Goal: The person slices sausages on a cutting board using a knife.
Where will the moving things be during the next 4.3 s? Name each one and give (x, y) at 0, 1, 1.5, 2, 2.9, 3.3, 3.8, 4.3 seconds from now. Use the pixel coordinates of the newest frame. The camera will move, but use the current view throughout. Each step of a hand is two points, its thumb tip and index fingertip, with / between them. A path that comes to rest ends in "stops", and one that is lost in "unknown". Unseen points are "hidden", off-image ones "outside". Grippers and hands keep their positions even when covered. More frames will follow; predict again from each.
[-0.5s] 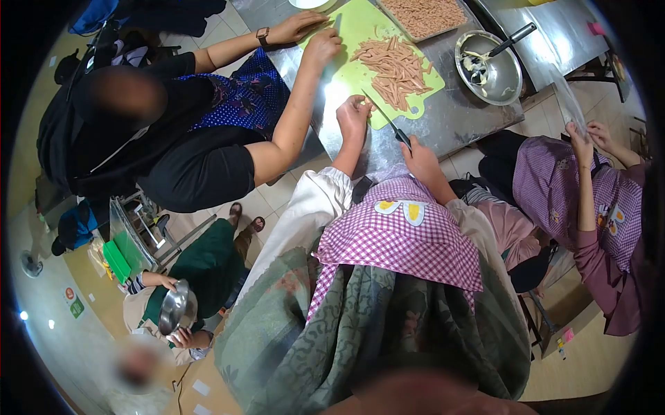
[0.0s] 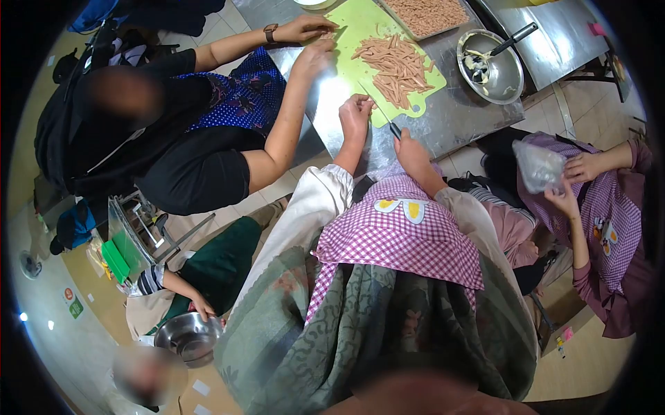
black-handled knife: (383, 115) (389, 123) (390, 124) (387, 125) (392, 130) (397, 134) (389, 132) (400, 120)
sausage piece: (371, 104) (371, 104) (370, 105) (368, 106) (373, 103) (386, 81) hidden hidden
sausage piece: hidden hidden hidden hidden hidden hidden (393, 71) (371, 98)
left hand: (372, 103)/(369, 100) (367, 102)/(367, 103) (366, 103)/(365, 102) (365, 105)/(363, 104) (371, 109)/(369, 108) (390, 80)/(387, 75) (395, 74)/(391, 63) (380, 101)/(375, 97)
right hand: (396, 140)/(405, 139) (401, 148)/(409, 147) (404, 149)/(410, 147) (400, 149)/(408, 147) (402, 156)/(412, 157) (399, 164)/(410, 162) (387, 155)/(398, 159) (399, 141)/(408, 146)

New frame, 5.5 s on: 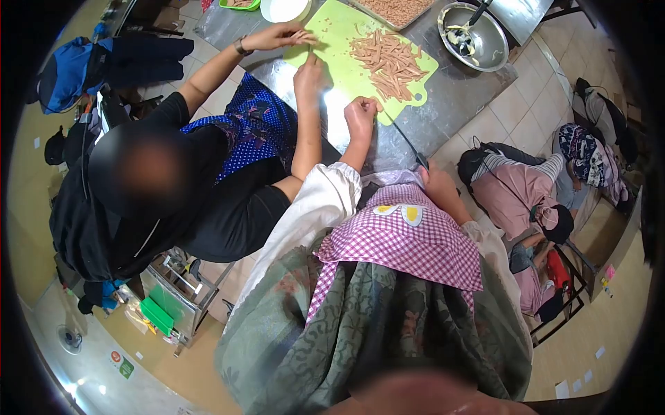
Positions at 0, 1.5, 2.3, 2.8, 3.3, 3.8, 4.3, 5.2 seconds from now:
black-handled knife: (405, 138) (395, 130) (410, 113) (406, 117) (407, 115) (401, 112) (410, 125) (402, 78)
left hand: (373, 104)/(371, 105) (365, 94)/(366, 93) (371, 84)/(368, 78) (363, 90)/(359, 87) (367, 91)/(359, 88) (363, 90)/(357, 84) (359, 112)/(347, 102) (349, 142)/(349, 132)
right hand: (421, 167)/(427, 163) (409, 154)/(417, 154) (419, 137)/(428, 132) (417, 140)/(426, 138) (421, 144)/(429, 138) (416, 139)/(424, 139) (423, 147)/(429, 143) (422, 96)/(427, 90)

